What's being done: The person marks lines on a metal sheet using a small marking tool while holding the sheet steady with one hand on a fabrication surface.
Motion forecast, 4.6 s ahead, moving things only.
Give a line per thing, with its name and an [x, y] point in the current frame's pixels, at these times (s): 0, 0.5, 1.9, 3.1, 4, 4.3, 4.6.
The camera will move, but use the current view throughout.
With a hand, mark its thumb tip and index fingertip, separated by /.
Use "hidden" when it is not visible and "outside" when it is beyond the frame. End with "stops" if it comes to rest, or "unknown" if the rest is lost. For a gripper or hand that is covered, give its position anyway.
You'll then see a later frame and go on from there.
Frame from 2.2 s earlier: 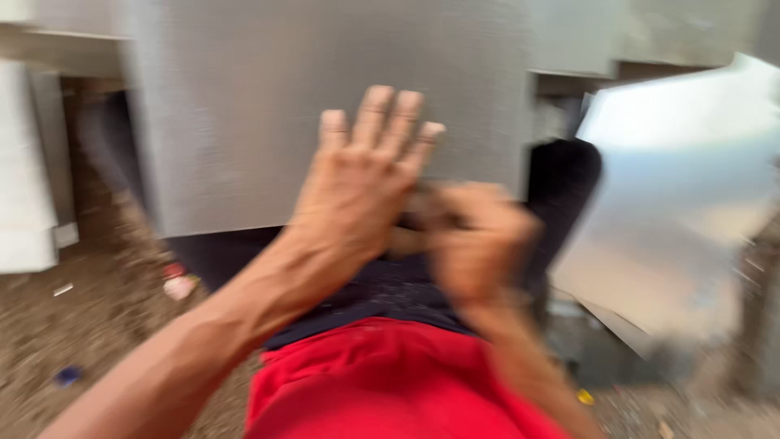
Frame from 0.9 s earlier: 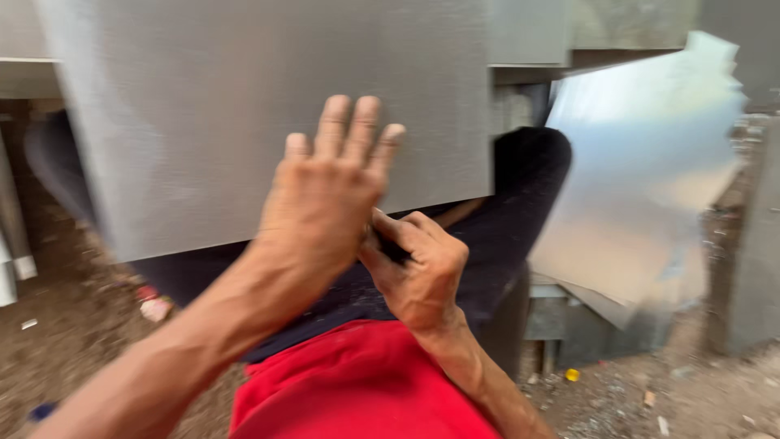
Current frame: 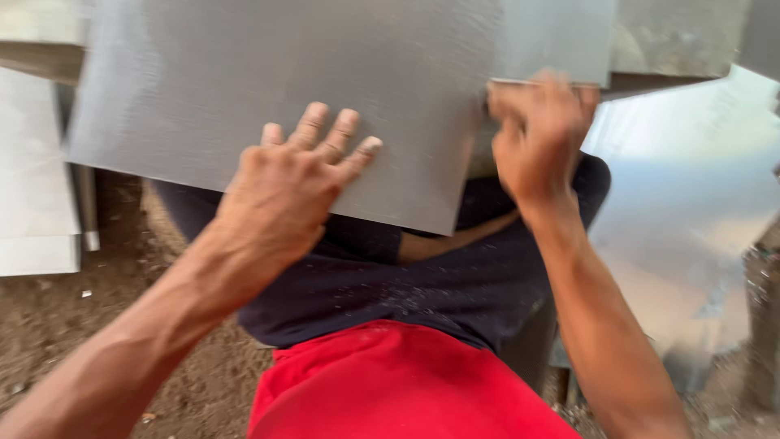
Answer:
small dark marking tool: [492, 107] [610, 241] hidden [435, 231] [554, 245] [592, 250] [629, 254]
plain metal sheet: [286, 91] [272, 73] [291, 97] [302, 100] [283, 57] [290, 39] [347, 71]
left hand: [315, 177]/[374, 143] [141, 196]/[214, 154] [374, 187]/[439, 143] [367, 186]/[433, 140] [371, 178]/[422, 133] [375, 176]/[433, 130] [232, 192]/[332, 173]
right hand: [515, 110]/[496, 107] [623, 227]/[614, 208] [492, 260]/[491, 272] [423, 226]/[433, 224] [522, 183]/[507, 180] [498, 234]/[492, 235] [641, 231]/[625, 221]

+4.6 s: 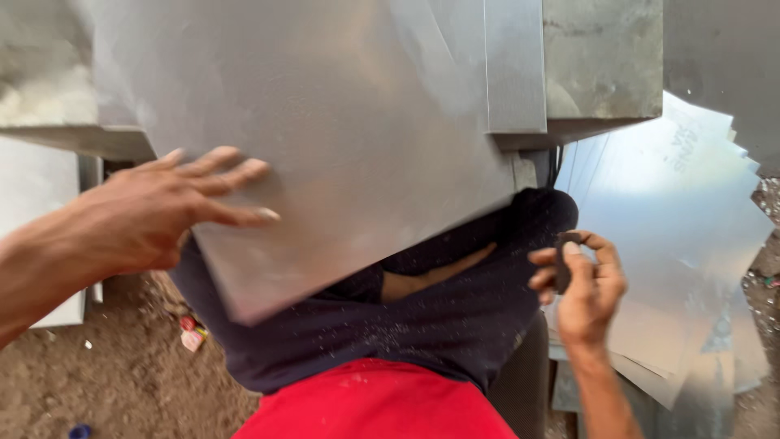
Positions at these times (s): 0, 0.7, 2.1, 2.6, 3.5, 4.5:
small dark marking tool: [564, 262] hidden [492, 242] [502, 188] hidden [725, 317]
plain metal sheet: [299, 122] [271, 112] [328, 121] [295, 115] [301, 86] [680, 175]
left hand: [202, 230]/[291, 208] [299, 217]/[352, 160] [354, 211]/[410, 161] [295, 187]/[362, 164] [292, 195]/[359, 167] [605, 290]/[598, 282]
right hand: [571, 240]/[558, 233] [419, 263]/[418, 262] [477, 220]/[485, 207] [492, 189]/[496, 177] [430, 303]/[413, 295] [720, 305]/[712, 295]

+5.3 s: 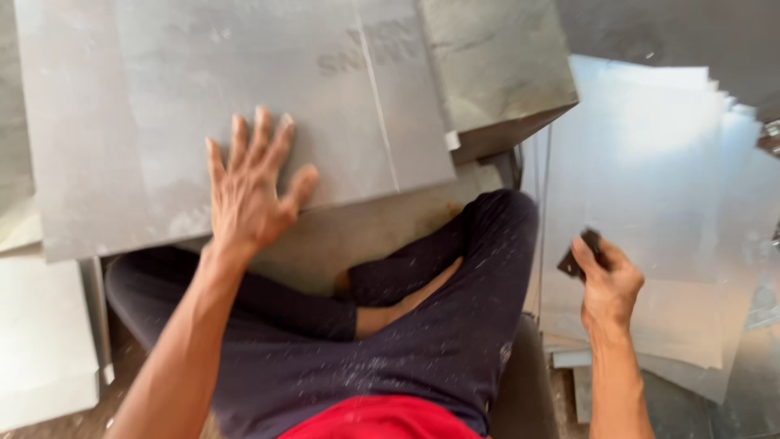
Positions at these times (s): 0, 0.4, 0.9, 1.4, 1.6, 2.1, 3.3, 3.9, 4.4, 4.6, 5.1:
small dark marking tool: [581, 254] [457, 169] [421, 193] [466, 253] [449, 221] [515, 231] hidden [454, 245] [342, 169] [341, 185] [338, 226]
metal sheet with printed lettering: [232, 104] [217, 153] [209, 177] [222, 176] [219, 180] [238, 174] [181, 163] [216, 182] [190, 197] [190, 195] [212, 192]
left hand: [315, 170]/[285, 116] [308, 255]/[353, 189] [301, 255]/[345, 195] [318, 244]/[352, 179] [334, 249]/[363, 174] [323, 235]/[360, 180] [289, 249]/[325, 201] [186, 267]/[258, 247] [238, 275]/[273, 222] [246, 276]/[275, 218] [283, 266]/[304, 208]
right hand: [578, 242]/[584, 234] [439, 163]/[439, 155] [441, 187]/[426, 182] [449, 251]/[454, 252] [434, 212]/[441, 206] [505, 229]/[503, 214] [388, 269]/[375, 265] [459, 236]/[449, 228] [350, 167]/[341, 167] [371, 264]/[351, 266] [375, 327]/[368, 330]

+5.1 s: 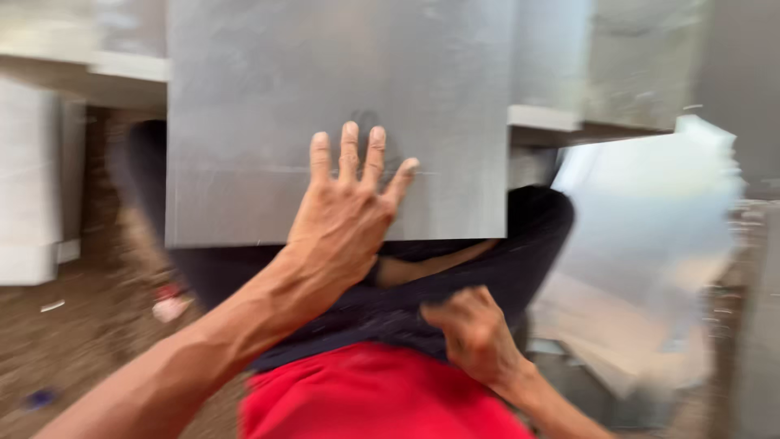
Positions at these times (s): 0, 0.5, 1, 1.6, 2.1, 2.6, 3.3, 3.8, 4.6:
small dark marking tool: [450, 189] [433, 235] [551, 243] [550, 238] hidden hidden [556, 126] [563, 233] [583, 265]
metal sheet with printed lettering: [339, 104] [357, 106] [362, 107] [331, 108] [312, 103] [301, 109] [313, 84] [354, 93] [379, 107]
left hand: [366, 214]/[416, 156] [427, 267]/[441, 149] [414, 254]/[444, 156] [326, 197]/[390, 153] [350, 213]/[401, 166] [275, 222]/[363, 206] [383, 186]/[456, 149] [406, 190]/[473, 135] [424, 201]/[489, 151]
right hand: [451, 306]/[442, 307] [445, 228]/[456, 227] [549, 240]/[553, 224] [549, 221]/[562, 213] [485, 249]/[465, 238] [467, 302]/[465, 301] [546, 146]/[549, 138] [557, 227]/[565, 218] [577, 264]/[586, 247]

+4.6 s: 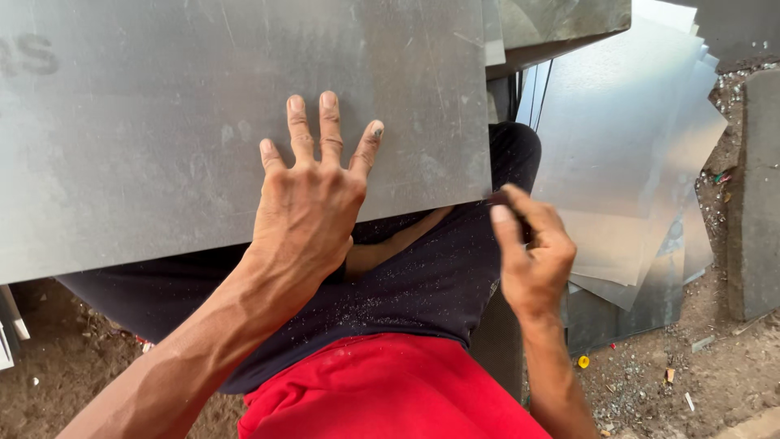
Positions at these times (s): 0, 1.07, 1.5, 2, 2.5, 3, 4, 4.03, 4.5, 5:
small dark marking tool: [509, 212] [415, 231] [374, 239] [374, 175] [373, 109] [420, 136] [502, 183] [513, 172] [442, 214] [433, 161]
metal sheet with printed lettering: [238, 110] [149, 100] [137, 101] [200, 102] [183, 134] [208, 130] [239, 131] [245, 129] [240, 132] [175, 137]
left hand: [327, 192]/[375, 122] [288, 195]/[336, 135] [286, 195]/[324, 137] [255, 214]/[322, 173] [233, 225]/[274, 163] [273, 221]/[302, 142] [298, 213]/[332, 146] [299, 215]/[330, 146] [341, 240]/[334, 134] [221, 224]/[264, 168]
right hand: [502, 213]/[508, 193] [423, 201]/[400, 196] [413, 221]/[392, 217] [403, 303]/[387, 295] [377, 112]/[376, 101] [378, 260]/[384, 276] [493, 160]/[496, 154] [497, 163]/[499, 158] [426, 193]/[434, 185] [420, 157]/[422, 146]

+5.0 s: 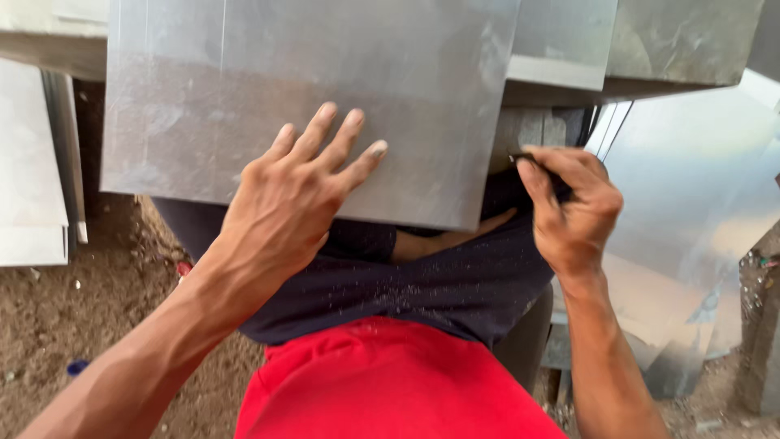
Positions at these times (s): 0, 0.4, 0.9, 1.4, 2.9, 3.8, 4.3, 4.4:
small dark marking tool: [539, 173] [557, 213] [576, 256] [593, 292] [640, 177] [625, 190] [658, 220] [664, 234]
metal sheet with printed lettering: [305, 91] [281, 74] [304, 48] [492, 103] [728, 187] stops
smudged metal sheet with pale edge strip: [561, 43] [561, 43] [561, 43] [561, 43] outside [440, 10] [414, 24] [439, 17]
left hand: [318, 186]/[375, 142] [303, 186]/[353, 138] [320, 189]/[373, 135] [313, 216]/[298, 196] [457, 209]/[523, 115] [454, 167]/[536, 113] [446, 166]/[527, 120] [452, 164]/[530, 117]
right hand: [526, 166]/[531, 156] [475, 215]/[452, 211] [471, 284]/[461, 280] [550, 284]/[564, 298] [625, 170]/[627, 160] [617, 186]/[627, 175] [677, 197]/[674, 192] [673, 223]/[663, 211]

